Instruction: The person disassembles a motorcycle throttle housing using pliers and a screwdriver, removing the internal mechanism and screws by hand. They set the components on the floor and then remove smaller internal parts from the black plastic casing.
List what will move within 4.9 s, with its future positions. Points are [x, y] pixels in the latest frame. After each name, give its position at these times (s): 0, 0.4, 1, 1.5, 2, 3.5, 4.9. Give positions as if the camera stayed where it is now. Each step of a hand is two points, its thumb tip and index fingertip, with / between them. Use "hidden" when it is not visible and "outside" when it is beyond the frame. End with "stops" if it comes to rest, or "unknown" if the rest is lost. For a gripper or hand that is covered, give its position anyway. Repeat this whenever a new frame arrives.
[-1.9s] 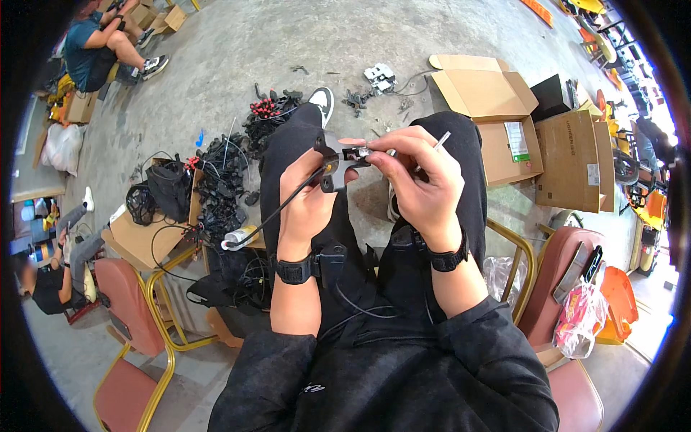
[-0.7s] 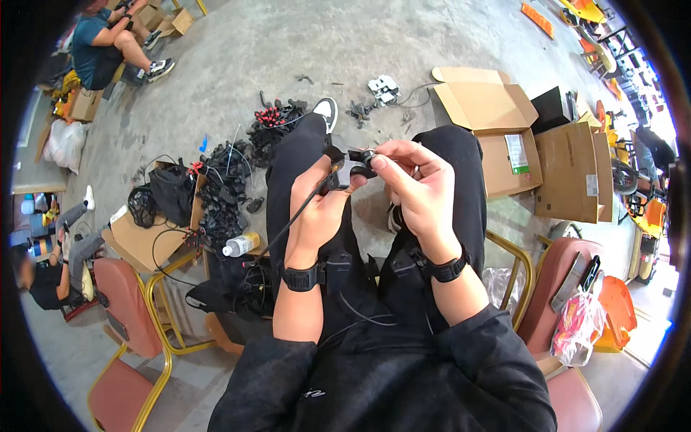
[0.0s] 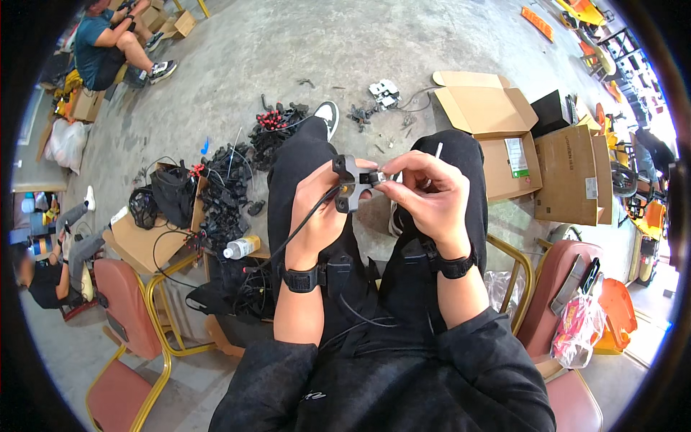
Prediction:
black throttle housing with cable: [357, 181] [353, 191] [353, 185] [351, 181] [350, 183] [351, 172] [355, 161]
thin metal tool: [438, 152] [438, 164] [444, 162] [437, 170] [434, 169] [416, 158] [418, 146]
left hand: [357, 184]/[368, 166] [347, 187]/[362, 170] [356, 183]/[363, 166] [351, 181]/[362, 167] [347, 179]/[360, 164] [361, 180]/[359, 181] [359, 166]/[368, 173]
right hand: [382, 186]/[386, 170] [382, 195]/[388, 183] [380, 188]/[387, 174] [379, 187]/[383, 180] [374, 186]/[381, 182] [366, 182]/[361, 150] [372, 162]/[367, 147]

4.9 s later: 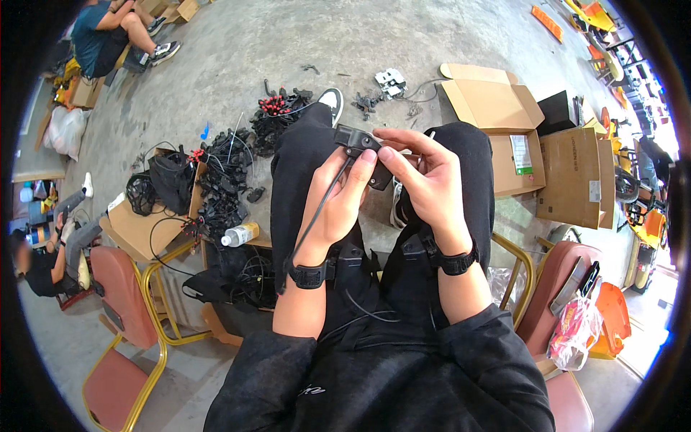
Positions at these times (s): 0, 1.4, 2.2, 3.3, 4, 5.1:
black throttle housing with cable: [364, 149] [423, 124] [411, 128] [384, 136] [360, 165] [341, 194]
thin metal tool: [431, 136] hidden hidden hidden hidden [425, 183]
small dark screw: hidden hidden [356, 177] [343, 156] hidden hidden
left hand: [368, 155]/[377, 162] [324, 144]/[343, 153] [358, 158]/[372, 150] [345, 158]/[342, 146] [343, 153]/[345, 141] [329, 172]/[333, 169]
right hand: [382, 151]/[377, 135] [438, 122]/[418, 119] [426, 123]/[409, 123] [395, 140]/[390, 133] [358, 173]/[363, 161] [371, 203]/[361, 188]

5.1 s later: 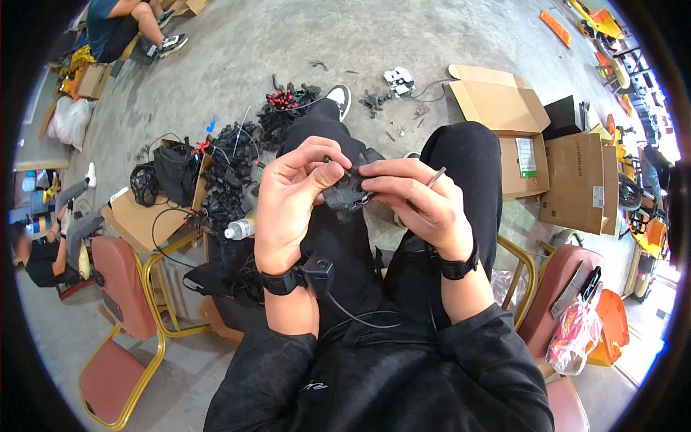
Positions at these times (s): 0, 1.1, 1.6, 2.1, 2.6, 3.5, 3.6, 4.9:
black throttle housing with cable: [351, 187] [344, 225] [338, 216] [337, 198] [342, 193] [352, 174] [351, 174] [371, 155]
thin metal tool: [435, 178] [421, 177] [409, 186] [397, 195] [403, 191] [421, 172] [420, 172] [445, 149]
left hand: [340, 164]/[344, 161] [345, 219]/[348, 204] [329, 210]/[333, 198] [330, 187]/[331, 173] [343, 182]/[347, 170] [342, 175]/[346, 152] [343, 176]/[345, 151] [271, 165]/[294, 153]
right hand: [381, 197]/[372, 181] [371, 216]/[371, 203] [360, 218]/[362, 203] [364, 214]/[369, 206] [375, 210]/[379, 203] [369, 194]/[392, 195] [369, 194]/[391, 195] [382, 178]/[390, 143]

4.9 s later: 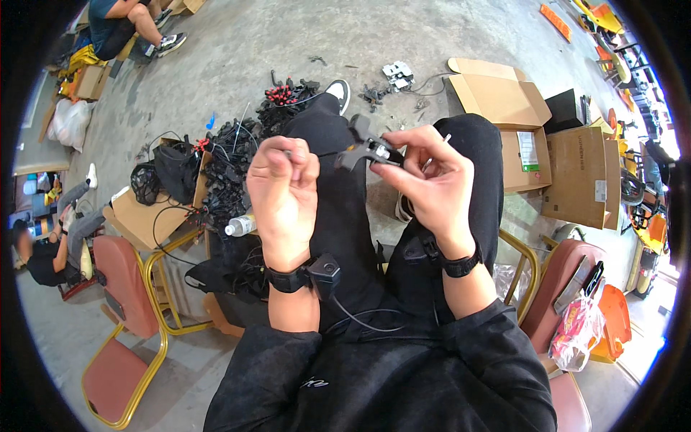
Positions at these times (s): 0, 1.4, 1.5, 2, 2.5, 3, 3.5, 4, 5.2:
black throttle housing with cable: [369, 148] [419, 112] [418, 112] [412, 119] [371, 154] [391, 128] [396, 123] stops
thin metal tool: [444, 141] hidden hidden [471, 145] [454, 164] [440, 168] hidden hidden hidden
left hand: [267, 160]/[290, 147] [328, 145]/[350, 126] [341, 144]/[366, 129] [344, 139]/[376, 152] [341, 159]/[357, 145] [340, 146]/[359, 134] [327, 139]/[361, 129] [338, 138]/[367, 128] [332, 134]/[351, 122]
right hand: [380, 171]/[388, 136] [429, 120]/[433, 102] [429, 121]/[431, 103] [412, 142]/[429, 111] [384, 176]/[394, 144] [395, 149]/[408, 126] [400, 141]/[411, 122] [403, 139]/[413, 120] [397, 143]/[412, 121]

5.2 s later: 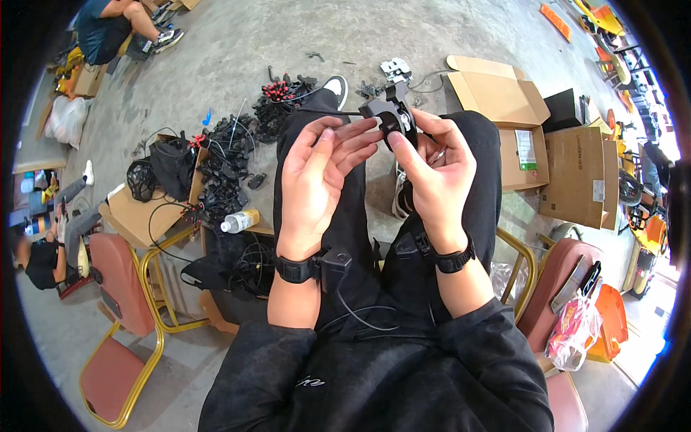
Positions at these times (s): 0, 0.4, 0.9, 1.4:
black throttle housing with cable: [393, 117] [389, 118] [383, 125] [383, 128]
thin metal tool: hidden [433, 159] [450, 151] [453, 150]
left hand: [327, 130]/[346, 118] [340, 136]/[346, 130] [363, 146]/[351, 124] [365, 147]/[353, 134]
right hand: [394, 140]/[409, 117] [389, 142]/[406, 120] [384, 146]/[404, 130] [385, 146]/[402, 130]

